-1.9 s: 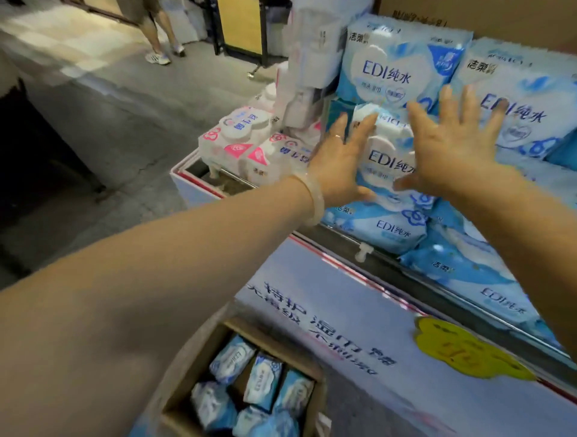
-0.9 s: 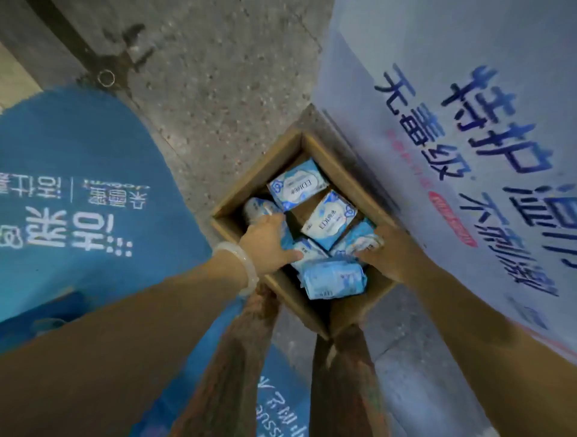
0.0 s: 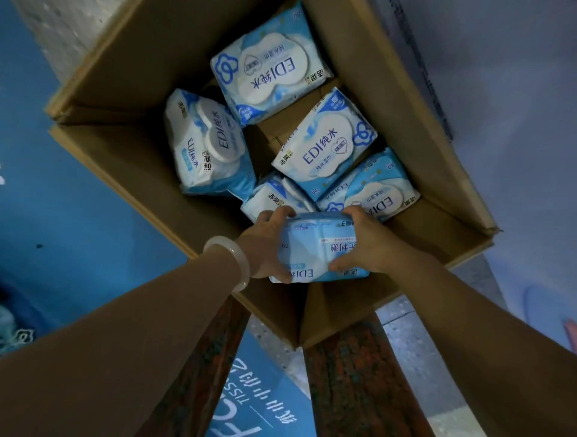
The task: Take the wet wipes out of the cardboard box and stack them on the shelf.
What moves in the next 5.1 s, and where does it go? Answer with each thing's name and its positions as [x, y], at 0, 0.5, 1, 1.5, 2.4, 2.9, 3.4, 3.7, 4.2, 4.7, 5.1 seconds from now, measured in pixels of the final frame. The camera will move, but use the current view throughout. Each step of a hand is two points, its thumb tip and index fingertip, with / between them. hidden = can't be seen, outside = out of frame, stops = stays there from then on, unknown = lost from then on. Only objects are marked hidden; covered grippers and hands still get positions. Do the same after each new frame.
blue and white wet wipes pack: [319, 247] [313, 181] [313, 191] [330, 209] hidden hidden hidden hidden hidden hidden hidden
left hand: [292, 277]/[296, 211] [296, 167]/[264, 152] [310, 192]/[281, 172] [318, 217]/[280, 157] unknown
right hand: [329, 267]/[338, 212] [344, 188]/[364, 145] [319, 198]/[322, 181] [345, 227]/[353, 175] unknown

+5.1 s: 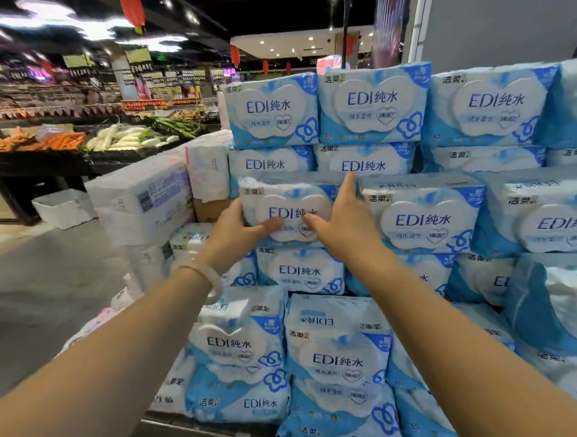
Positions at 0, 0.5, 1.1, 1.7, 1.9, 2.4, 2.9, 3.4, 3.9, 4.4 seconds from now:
blue and white wet wipes pack: [290, 209] [301, 212] stops
left hand: [280, 219]/[267, 202] [289, 226]/[273, 205] [280, 247]/[233, 192] outside outside outside outside outside outside outside
right hand: [301, 216]/[345, 173] [315, 234]/[327, 182] [302, 240]/[309, 172] outside outside outside outside outside outside outside

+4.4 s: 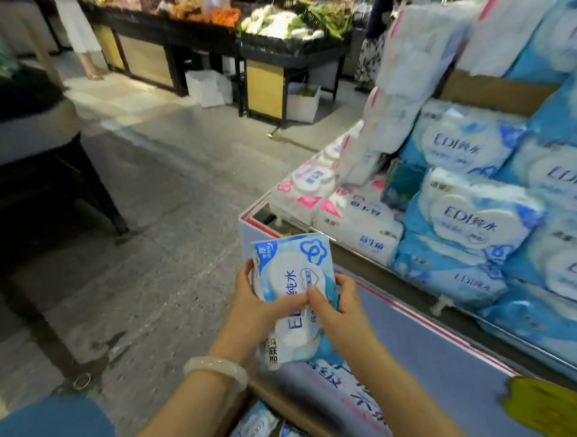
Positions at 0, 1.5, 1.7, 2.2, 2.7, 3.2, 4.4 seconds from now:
blue and white wet wipes pack: [295, 299] [513, 67] [503, 74] [503, 73] [502, 81] [503, 75] [503, 75]
left hand: [309, 306]/[275, 262] [537, 81]/outside [532, 83]/outside [504, 77]/[564, 16] [494, 83]/[560, 8] [330, 271]/[323, 226] outside/[239, 418]
right hand: [297, 282]/[315, 275] [518, 85]/[495, 97] [501, 96]/[474, 100] [519, 86]/[475, 99] [521, 95]/[470, 119] [325, 238]/[339, 248] [257, 427]/outside

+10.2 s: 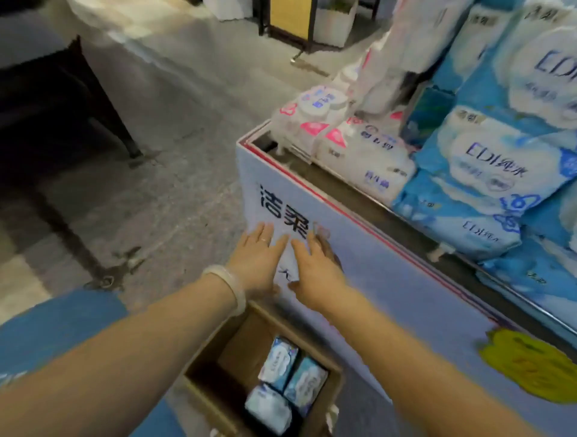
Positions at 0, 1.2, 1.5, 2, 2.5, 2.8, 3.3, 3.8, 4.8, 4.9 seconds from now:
blue and white wet wipes pack: [279, 363] [273, 361] [275, 362] [253, 352] [239, 299] [238, 241] outside outside outside outside
left hand: [285, 283]/[286, 226] [276, 370]/[264, 377] [285, 369]/[277, 382] [260, 358]/[252, 360] [240, 311]/[228, 297] [242, 260]/[238, 236] [548, 174]/outside outside outside outside
right hand: [287, 276]/[293, 234] [276, 367]/[282, 340] [273, 362]/[284, 345] [250, 349]/[267, 333] [235, 304]/[260, 288] [237, 251]/[278, 223] outside outside outside outside

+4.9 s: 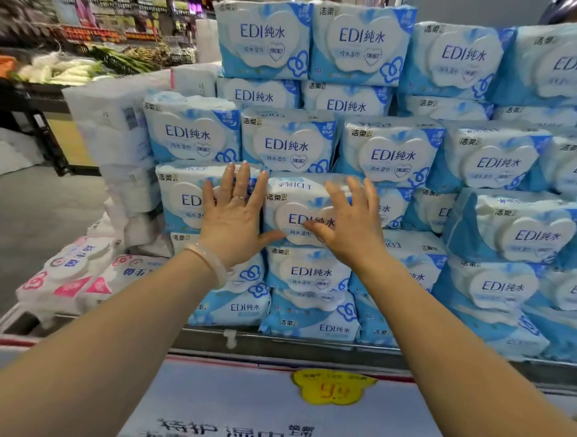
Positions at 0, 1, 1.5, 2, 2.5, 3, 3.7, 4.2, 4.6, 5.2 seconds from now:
blue and white wet wipes pack: outside outside outside outside outside outside [89, 380] [390, 285] [420, 256] [434, 254]
left hand: [287, 228]/[262, 165] outside/[67, 427] outside outside outside outside [57, 413]/[39, 344] [356, 290]/[338, 253] [386, 269]/[371, 232] [445, 259]/[387, 232]
right hand: [304, 217]/[335, 169] outside/[95, 436] outside outside outside outside [70, 413]/[177, 318] [433, 306]/[442, 244] [448, 258]/[459, 224] [475, 256]/[462, 230]

